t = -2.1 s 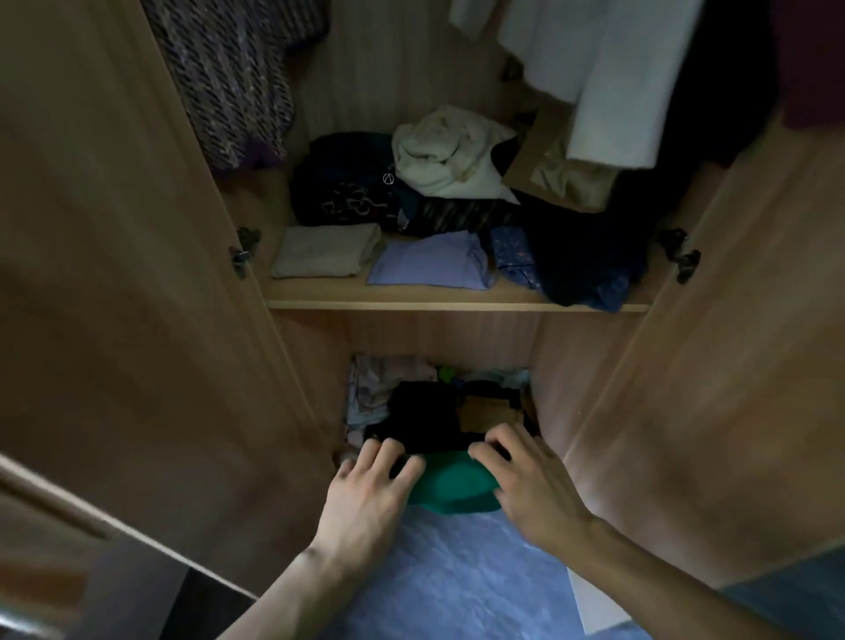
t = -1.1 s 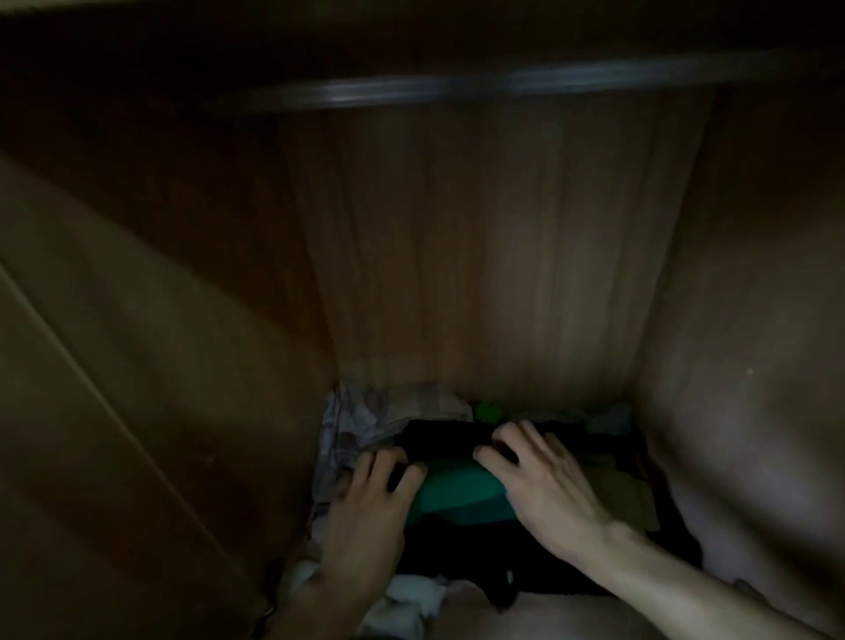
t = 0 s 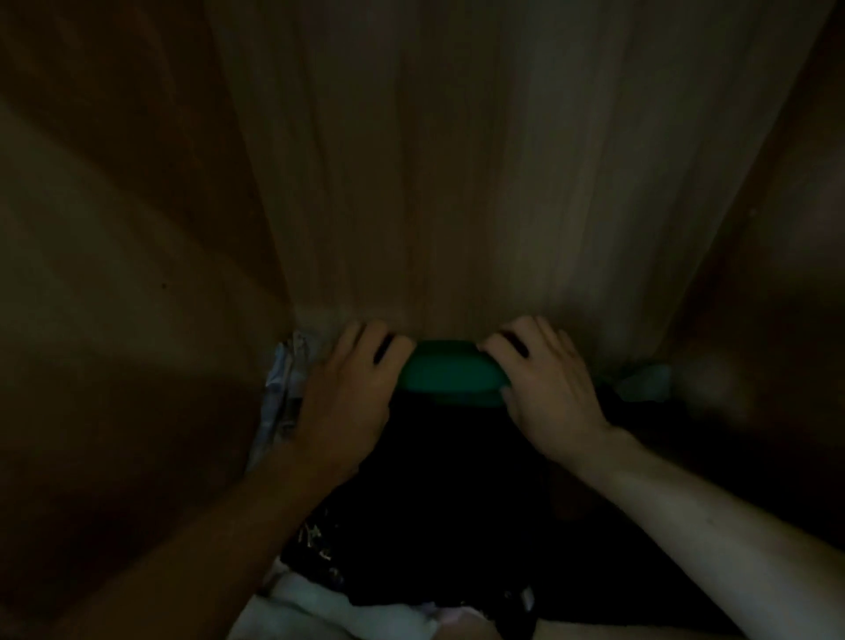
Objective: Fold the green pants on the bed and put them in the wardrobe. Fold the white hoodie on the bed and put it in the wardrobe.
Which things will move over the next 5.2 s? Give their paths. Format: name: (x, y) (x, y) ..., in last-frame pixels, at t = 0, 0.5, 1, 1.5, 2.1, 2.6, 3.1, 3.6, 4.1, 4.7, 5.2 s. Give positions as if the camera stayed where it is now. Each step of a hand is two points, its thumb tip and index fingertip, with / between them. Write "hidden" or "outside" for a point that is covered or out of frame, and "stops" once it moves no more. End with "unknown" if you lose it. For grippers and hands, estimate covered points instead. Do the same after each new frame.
folded green pants: (450, 372) (438, 429) (425, 430) (425, 427) (446, 427) (446, 427) (446, 427) (446, 427) (446, 427) (446, 427) hidden
left hand: (360, 400)/(389, 361) (412, 499)/(412, 456) (417, 435)/(409, 391) (418, 429)/(408, 382) (439, 497)/(401, 409) unknown
right hand: (516, 398)/(487, 356) (447, 504)/(458, 464) (428, 440)/(435, 395) (429, 436)/(436, 391) (520, 520)/(533, 395) unknown

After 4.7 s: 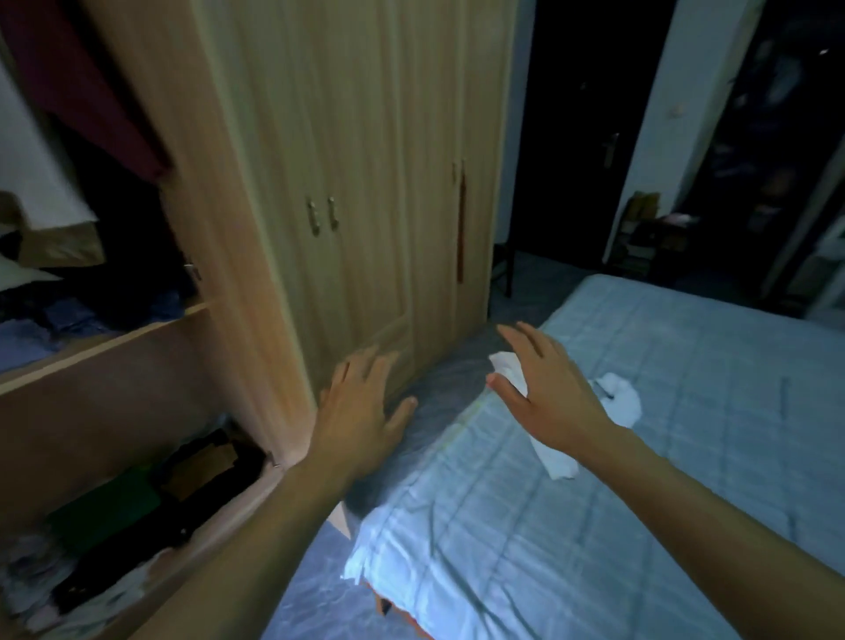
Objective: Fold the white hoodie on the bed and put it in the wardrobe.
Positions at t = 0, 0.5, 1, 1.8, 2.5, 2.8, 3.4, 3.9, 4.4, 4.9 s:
white hoodie with black mandala print: (588, 406) (588, 406) (588, 406) (588, 406) (588, 406) (588, 406) (573, 390) (607, 330) (676, 331) (681, 392)
left hand: (411, 397)/(394, 353) (623, 397)/(610, 353) (610, 355)/(605, 323) (558, 347)/(554, 336) (575, 376)/(574, 369) (579, 377)/(586, 372) (592, 367)/(592, 366) (620, 304)/(623, 299) (693, 258)/(701, 251) (681, 292)/(695, 284)
right hand: (491, 372)/(504, 324) (725, 400)/(744, 356) (698, 366)/(721, 330) (627, 356)/(642, 335) (604, 383)/(614, 375) (587, 390)/(594, 383) (599, 375)/(598, 374) (637, 311)/(634, 308) (706, 304)/(712, 295) (753, 350)/(752, 362)

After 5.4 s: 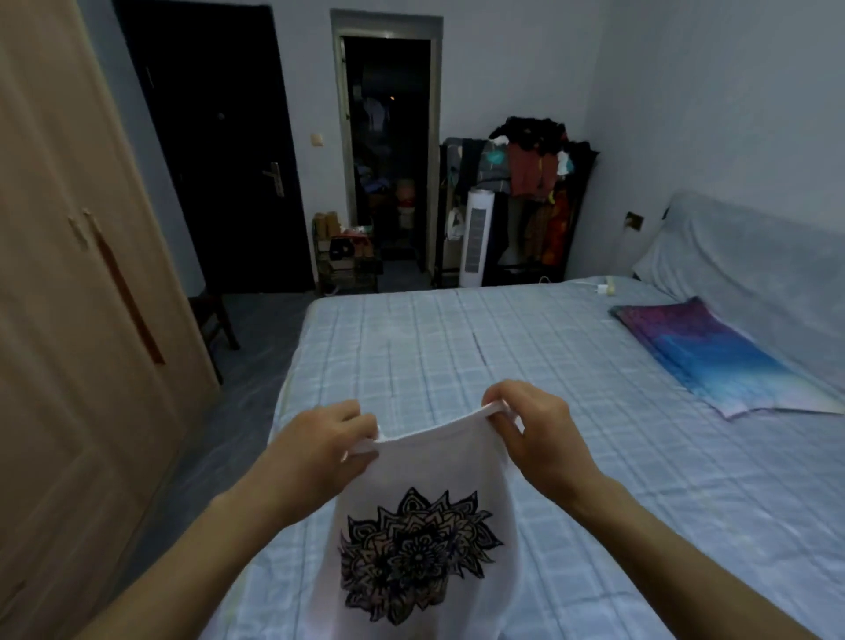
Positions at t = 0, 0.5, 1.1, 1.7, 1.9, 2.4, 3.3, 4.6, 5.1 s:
white hoodie with black mandala print: (422, 548) (461, 632) outside outside (746, 605) (593, 441) (574, 447) (512, 396) (506, 577)
left hand: (377, 450)/(370, 443) (367, 465)/(353, 477) (552, 476)/(520, 463) (594, 473)/(584, 479) (574, 437)/(578, 445) (493, 322)/(482, 319) (503, 373)/(493, 373) (457, 402)/(450, 390) outside
right hand: (496, 407)/(489, 411) (576, 427)/(567, 435) (744, 439)/(735, 433) (839, 428)/(833, 441) (800, 407)/(791, 418) (643, 308)/(643, 309) (635, 368)/(634, 371) (572, 373)/(568, 374) outside

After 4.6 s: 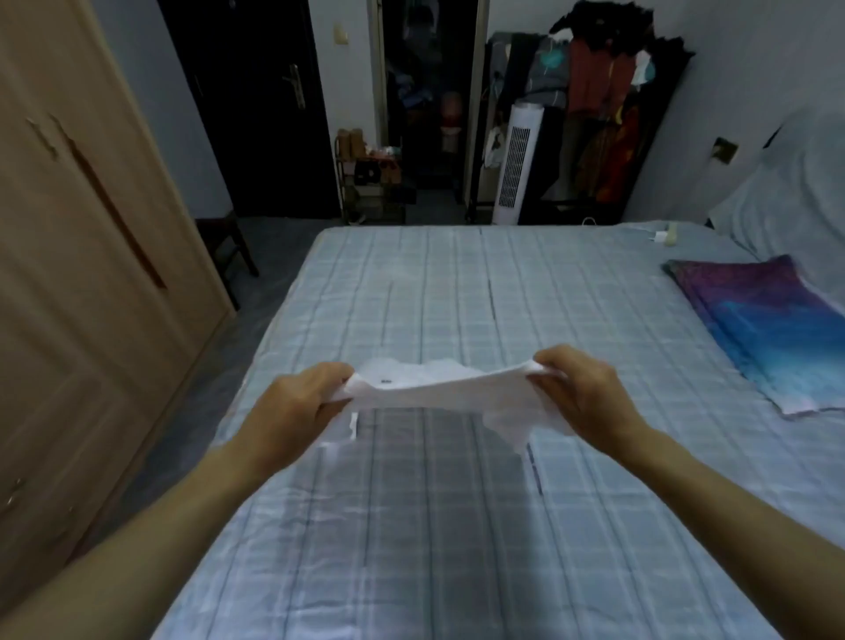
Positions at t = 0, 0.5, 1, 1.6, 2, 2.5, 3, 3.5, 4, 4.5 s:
white hoodie with black mandala print: (442, 391) (424, 603) (385, 625) (389, 529) (365, 523) (350, 561) (349, 598) outside outside outside
left hand: (355, 395)/(353, 375) outside outside (324, 461)/(310, 479) (370, 523)/(345, 558) (324, 544)/(333, 518) (363, 512)/(349, 506) (265, 394)/(232, 377) (165, 414)/(111, 404) (42, 401)/outside
right hand: (537, 368)/(538, 364) outside outside (475, 464)/(474, 486) (375, 518)/(375, 552) (383, 536)/(377, 545) (423, 503)/(399, 511) (411, 349)/(387, 334) (281, 561)/(298, 522) (303, 540)/(334, 543)

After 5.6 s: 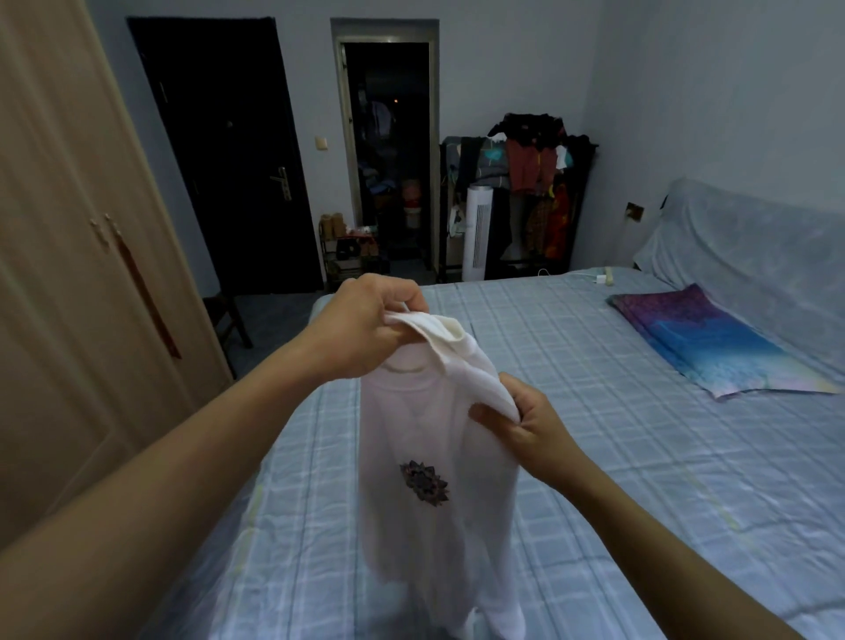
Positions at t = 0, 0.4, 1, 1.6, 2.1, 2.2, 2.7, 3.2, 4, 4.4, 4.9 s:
white hoodie with black mandala print: (440, 475) (407, 484) (429, 460) (458, 386) (450, 278) (451, 304) (467, 548) (469, 590) (464, 582) (464, 582) (461, 543)
left hand: (435, 330)/(428, 331) (410, 317)/(406, 317) (350, 305)/(350, 310) (408, 266)/(410, 266) (410, 236)/(411, 229) (407, 270)/(413, 263) (409, 614)/(425, 598) outside (443, 495)/(437, 473) (446, 499)/(439, 476) (442, 477)/(436, 458)
right hand: (473, 405)/(480, 406) (432, 502)/(435, 477) (518, 404)/(527, 403) (516, 324)/(515, 320) (522, 260)/(515, 253) (523, 293)/(515, 284) (543, 600)/(528, 591) outside/(512, 622) (453, 496)/(457, 472) (457, 486)/(460, 466) (472, 463)/(474, 451)

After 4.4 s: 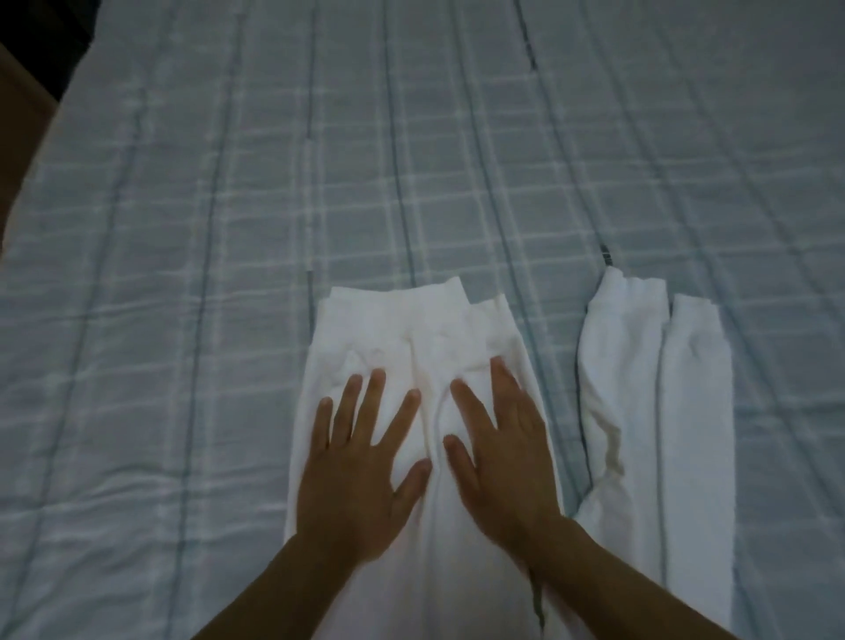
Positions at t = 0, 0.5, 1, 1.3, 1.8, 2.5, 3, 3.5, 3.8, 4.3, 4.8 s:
white hoodie with black mandala print: (442, 541) (449, 528) (432, 517) (432, 517) (434, 515) (425, 519) (425, 519) (429, 539) (427, 528) stops
left hand: (422, 461)/(409, 397) (413, 425)/(401, 364) (416, 387)/(409, 332) (416, 386)/(408, 329) (378, 335)/(372, 316) (406, 364)/(406, 311) (414, 402)/(408, 343) (412, 427)/(407, 369) (420, 444)/(414, 378) (548, 439)/(523, 386) (671, 371)/(658, 333)
right hand: (452, 434)/(465, 379) (496, 378)/(506, 344) (432, 396)/(453, 339) (426, 387)/(448, 331) (448, 393)/(465, 335) (408, 425)/(431, 364) (467, 478)/(492, 453) (546, 521)/(557, 510) (526, 554)/(558, 554) (676, 477)/(671, 438) (698, 375)/(726, 341)

